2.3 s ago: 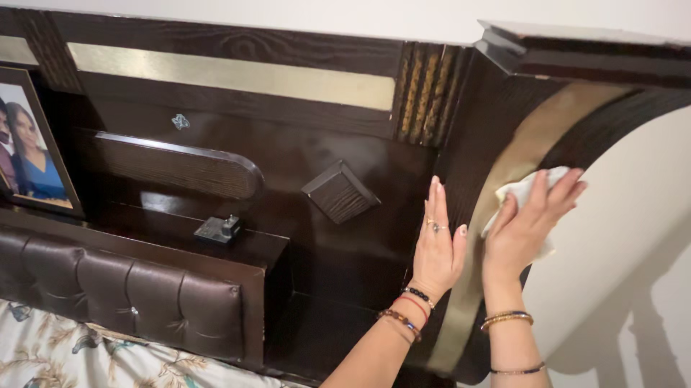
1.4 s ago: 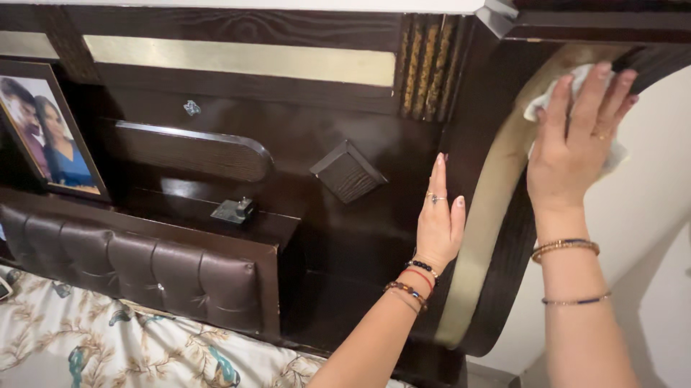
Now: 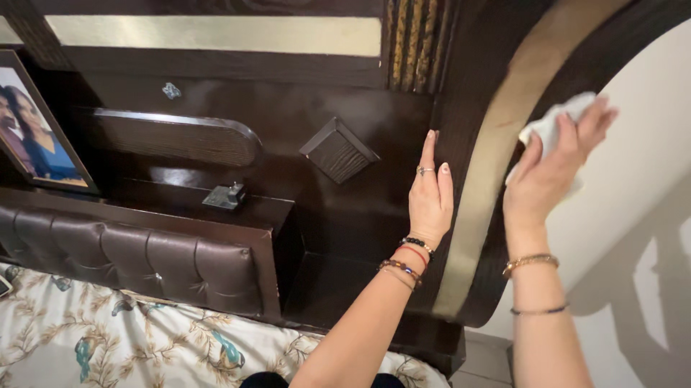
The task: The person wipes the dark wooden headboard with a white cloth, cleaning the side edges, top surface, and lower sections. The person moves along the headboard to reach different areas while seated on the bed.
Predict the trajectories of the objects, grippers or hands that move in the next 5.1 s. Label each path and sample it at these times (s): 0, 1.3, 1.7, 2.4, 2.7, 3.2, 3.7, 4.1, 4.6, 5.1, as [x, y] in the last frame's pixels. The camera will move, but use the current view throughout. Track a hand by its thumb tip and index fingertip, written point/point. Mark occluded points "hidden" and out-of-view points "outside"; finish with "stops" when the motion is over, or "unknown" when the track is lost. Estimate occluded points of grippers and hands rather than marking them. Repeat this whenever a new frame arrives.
white cloth: [555, 135] [505, 224] [513, 165] [499, 214] [531, 135] [541, 176] [506, 209] [552, 101] [585, 68] [590, 80]
right hand: [535, 133]/[558, 118] [490, 225]/[510, 204] [496, 175]/[512, 147] [484, 219]/[495, 193] [513, 145]/[526, 111] [534, 180]/[571, 155] [494, 220]/[505, 190] [541, 115]/[563, 72] [579, 85]/[638, 51] [578, 92]/[642, 52]

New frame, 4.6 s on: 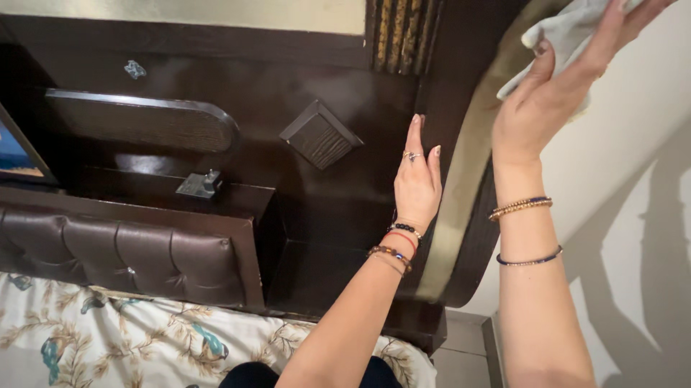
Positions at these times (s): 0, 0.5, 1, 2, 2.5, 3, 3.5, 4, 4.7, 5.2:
white cloth: [564, 45] [567, 58] [531, 120] [484, 241] [542, 109] [547, 93] [500, 200] [491, 236] [586, 64] [543, 147]
left hand: [436, 149]/[413, 116] [435, 150]/[412, 119] [434, 150]/[411, 120] [437, 151]/[415, 121] [440, 150]/[420, 120] [440, 151]/[420, 119] [443, 152]/[422, 122] [445, 158]/[426, 130] [446, 151]/[424, 123] [450, 155]/[430, 128]
right hand: [557, 63]/[613, 28] [555, 71]/[617, 29] [513, 130]/[550, 100] [471, 249]/[491, 224] [520, 123]/[566, 83] [527, 108]/[578, 71] [485, 213]/[515, 185] [477, 243]/[502, 217] [561, 86]/[627, 26] [522, 159]/[563, 126]

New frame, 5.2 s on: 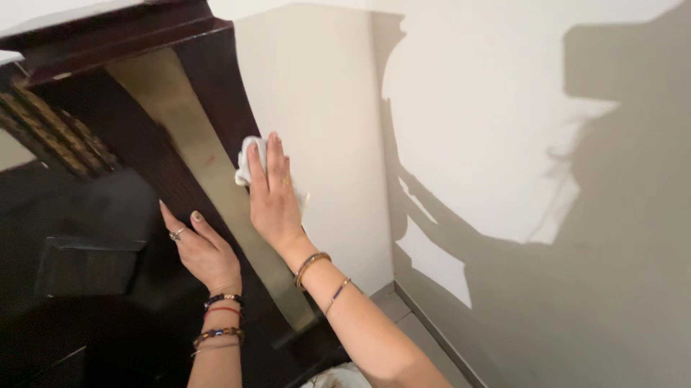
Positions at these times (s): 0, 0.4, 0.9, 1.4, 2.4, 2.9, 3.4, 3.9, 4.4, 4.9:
white cloth: [259, 167] [303, 246] [286, 228] [216, 104] [280, 224] [238, 222] [76, 110] [8, 82] [149, 67] [69, 110]
left hand: [194, 213]/[158, 202] [198, 213]/[163, 201] [193, 214]/[158, 203] [190, 216]/[153, 206] [191, 216]/[154, 204] [175, 233]/[133, 216] outside outside outside outside
right hand: [256, 182]/[255, 146] [300, 258]/[295, 231] [292, 244]/[277, 211] [222, 119]/[205, 77] [282, 235]/[275, 208] [246, 241]/[230, 216] [95, 141]/[48, 97] outside [83, 56]/outside outside

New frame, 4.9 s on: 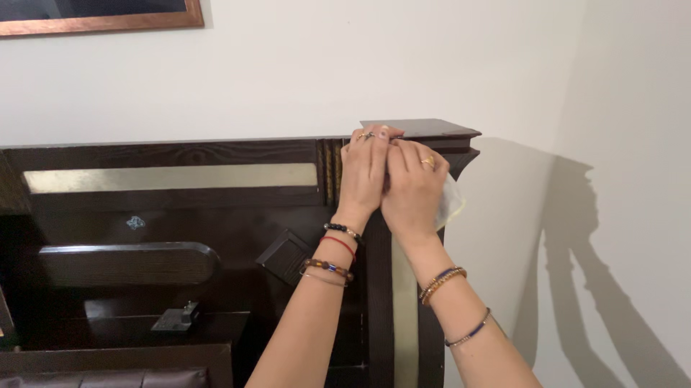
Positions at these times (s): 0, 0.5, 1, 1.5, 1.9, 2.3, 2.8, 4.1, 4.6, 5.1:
white cloth: [443, 197] [447, 182] [478, 182] [441, 188] [433, 184] [477, 180] [427, 193] [432, 194] [481, 182] [467, 189]
left hand: [381, 134]/[400, 138] [390, 140]/[397, 138] [388, 138]/[397, 139] [385, 136]/[397, 138] [379, 136]/[395, 140] [377, 136]/[394, 140] [367, 135]/[390, 137] [370, 136]/[396, 139] [374, 133]/[402, 138] [368, 123]/[405, 140]
right hand: [386, 165]/[386, 150] [422, 172]/[413, 145] [457, 172]/[452, 144] [411, 172]/[405, 147] [403, 175]/[392, 150] [464, 173]/[455, 143] [372, 170]/[374, 152] [383, 168]/[379, 151] [465, 176]/[448, 150] [443, 181]/[433, 153]

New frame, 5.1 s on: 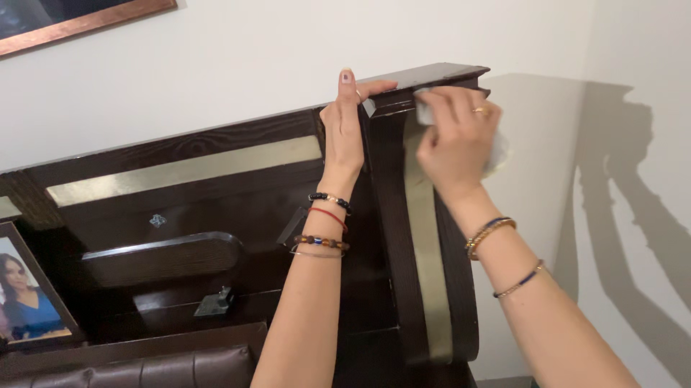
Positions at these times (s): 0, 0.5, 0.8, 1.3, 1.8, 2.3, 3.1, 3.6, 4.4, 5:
white cloth: [466, 131] [406, 134] [384, 155] [391, 238] [390, 132] [390, 171] [397, 279] [385, 190] [408, 280] [387, 220]
left hand: [340, 74]/[391, 88] [344, 79]/[387, 87] [355, 87]/[384, 87] [353, 89]/[385, 89] [357, 85]/[388, 85] [362, 94]/[385, 88] [360, 106]/[363, 94] [378, 243]/[345, 202] [386, 265]/[377, 247] [367, 258]/[371, 247]
right hand: [440, 127]/[424, 97] [397, 149]/[380, 121] [377, 172]/[371, 157] [387, 240]/[387, 228] [387, 140]/[379, 138] [387, 176]/[384, 165] [396, 273]/[392, 265] [388, 193]/[383, 190] [409, 286]/[405, 271] [386, 241]/[369, 218]

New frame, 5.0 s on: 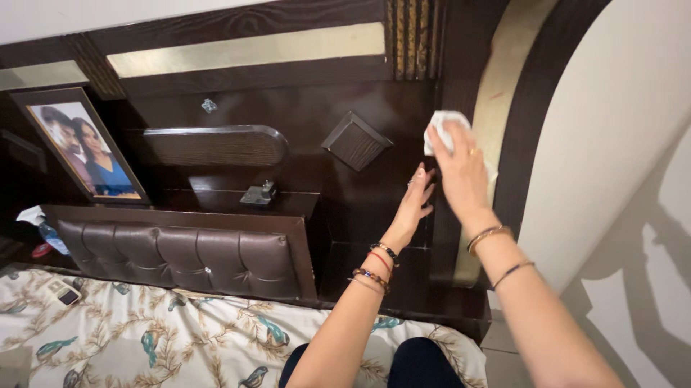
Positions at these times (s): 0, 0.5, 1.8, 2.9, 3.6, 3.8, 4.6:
white cloth: [451, 136] [465, 117] [481, 51] [454, 232] [461, 132] [462, 117] [454, 242]
left hand: [418, 175]/[421, 166] [455, 200]/[431, 158] [450, 214]/[432, 158] [436, 215]/[445, 180] [437, 165]/[426, 161] [433, 165]/[433, 164] [457, 194]/[438, 174]
right hand: [444, 159]/[431, 129] [459, 139]/[447, 111] [483, 64]/[470, 49] [459, 243]/[444, 225] [466, 136]/[457, 125] [472, 126]/[460, 114] [461, 259]/[445, 240]

